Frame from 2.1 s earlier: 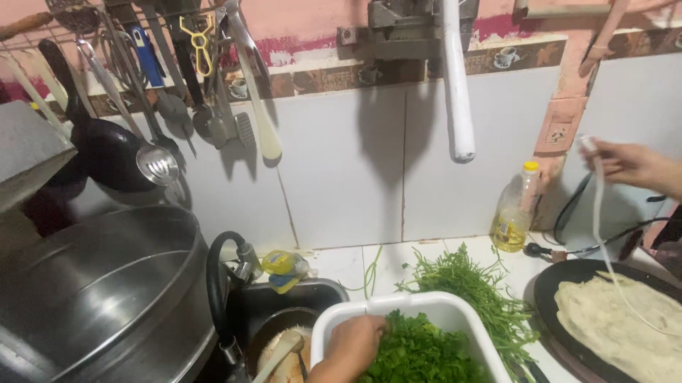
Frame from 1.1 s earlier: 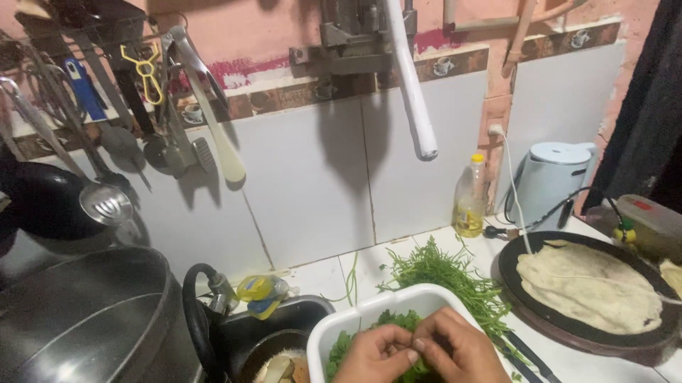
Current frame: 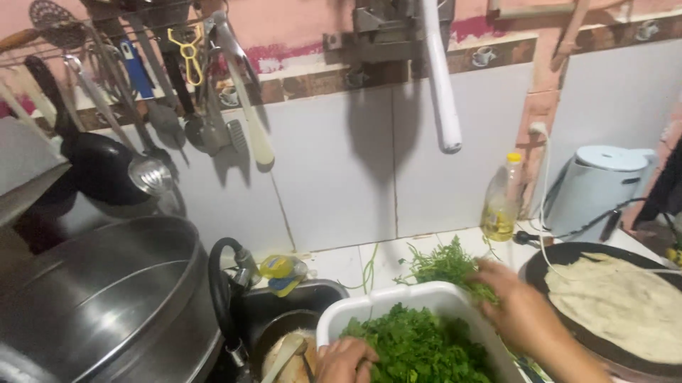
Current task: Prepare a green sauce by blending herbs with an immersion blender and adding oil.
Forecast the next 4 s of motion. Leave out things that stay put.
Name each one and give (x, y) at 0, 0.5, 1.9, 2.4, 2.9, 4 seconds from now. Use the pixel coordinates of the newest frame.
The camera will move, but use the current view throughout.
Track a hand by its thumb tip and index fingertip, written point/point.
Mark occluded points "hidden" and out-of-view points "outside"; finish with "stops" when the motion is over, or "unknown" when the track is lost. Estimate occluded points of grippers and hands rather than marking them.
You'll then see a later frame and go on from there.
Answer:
heap of green herb leaves: (416, 346) (399, 332) (398, 326) stops
left hand: (362, 368)/(370, 362) (376, 371)/(387, 358) (377, 355)/(393, 330) unknown
right hand: (477, 309)/(466, 284) (409, 373)/(406, 372) (470, 241)/(470, 213) (389, 326)/(377, 320) (417, 316)/(396, 310) (534, 266)/(526, 261)

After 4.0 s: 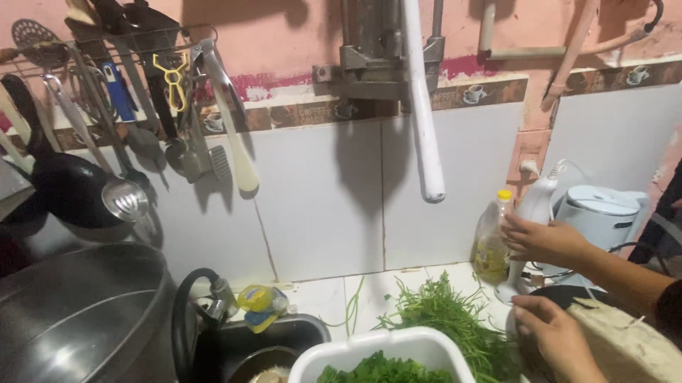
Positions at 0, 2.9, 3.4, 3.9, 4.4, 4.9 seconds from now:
white immersion blender with green button: (530, 218) (404, 292) (395, 312) (505, 327) (523, 377) (458, 370)
heap of green herb leaves: (384, 371) (384, 371) (384, 371) (382, 378) outside outside
right hand: (519, 315)/(512, 308) (403, 291)/(424, 256) (397, 315)/(409, 284) (522, 300)/(521, 264) (543, 365)/(546, 313) (468, 360)/(472, 317)

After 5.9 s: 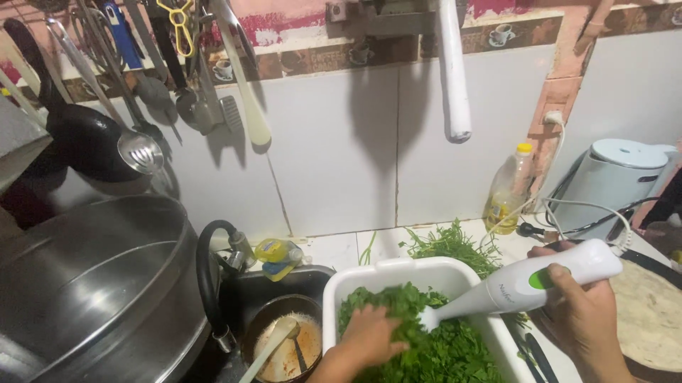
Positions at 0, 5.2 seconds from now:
white immersion blender with green button: (530, 285) (480, 234)
clear plastic oil bottle: (508, 191) (492, 269)
yellow bottle cap: (524, 148) (603, 192)
heap of green herb leaves: (423, 338) outside
left hand: (405, 346)/(398, 321) (361, 293)/(398, 280)
right hand: (555, 272)/(563, 246) (592, 234)/(585, 211)

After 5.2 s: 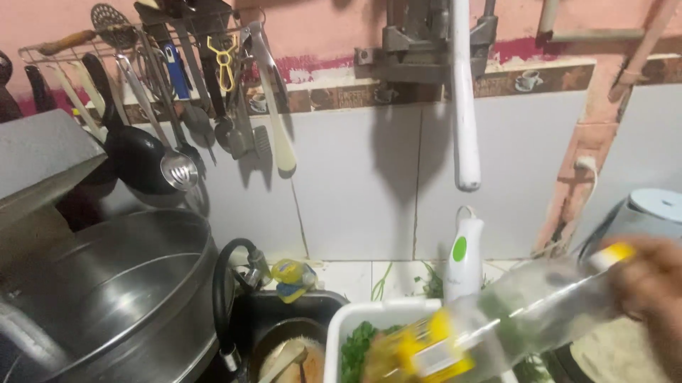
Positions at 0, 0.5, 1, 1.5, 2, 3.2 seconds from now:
clear plastic oil bottle: (496, 321) (360, 353) (383, 363) (422, 341) (420, 338) (452, 307)
yellow bottle cap: (618, 253) outside outside hidden hidden hidden
left hand: (366, 326)/(405, 317) (279, 343)/(296, 324) (396, 373)/(379, 281) (373, 308)/(414, 294) (362, 288)/(406, 286) outside/(427, 280)
right hand: (607, 296)/(602, 270) outside/(511, 373) outside/(470, 356) outside/(429, 344) (415, 380)/(433, 347) (442, 360)/(465, 318)

